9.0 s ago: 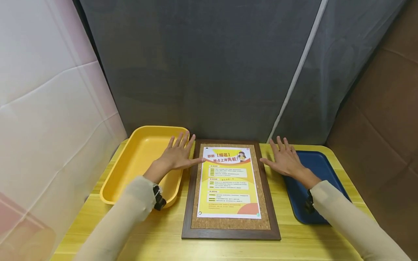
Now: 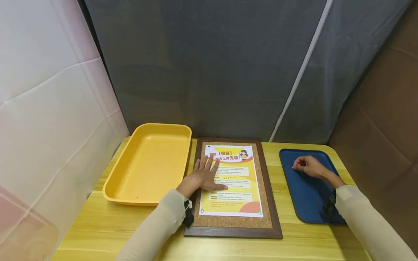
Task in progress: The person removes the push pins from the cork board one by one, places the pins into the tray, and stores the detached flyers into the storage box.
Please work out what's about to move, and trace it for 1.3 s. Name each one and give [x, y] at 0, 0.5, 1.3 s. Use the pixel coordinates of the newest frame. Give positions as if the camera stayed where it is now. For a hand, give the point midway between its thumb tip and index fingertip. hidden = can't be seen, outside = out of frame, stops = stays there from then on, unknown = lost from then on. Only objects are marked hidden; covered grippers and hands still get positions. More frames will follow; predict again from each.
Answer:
right hand: [284, 167] [282, 164] [262, 153]

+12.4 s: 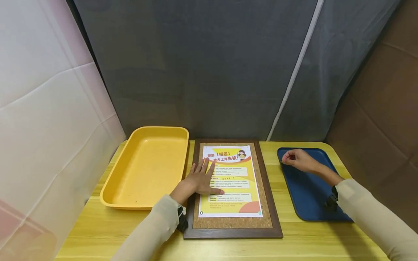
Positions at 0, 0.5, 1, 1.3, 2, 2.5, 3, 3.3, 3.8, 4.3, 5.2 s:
black push pin: [281, 162] [293, 166] [296, 170] stops
right hand: [273, 161] [282, 165] [286, 169] [287, 170] [288, 168] [280, 168] [270, 173] [265, 177] [256, 192] [252, 205] [250, 210]

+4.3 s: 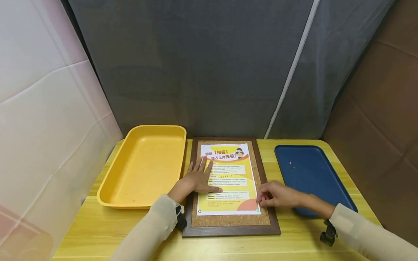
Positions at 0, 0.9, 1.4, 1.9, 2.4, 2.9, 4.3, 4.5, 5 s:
teal push pin: [258, 211] [258, 211] [258, 211] [258, 212] [258, 211] [259, 203] [278, 180] [282, 178] [290, 176]
right hand: [250, 202] [248, 208] [249, 209] [249, 209] [249, 210] [252, 203] [270, 180] [273, 178] [281, 176]

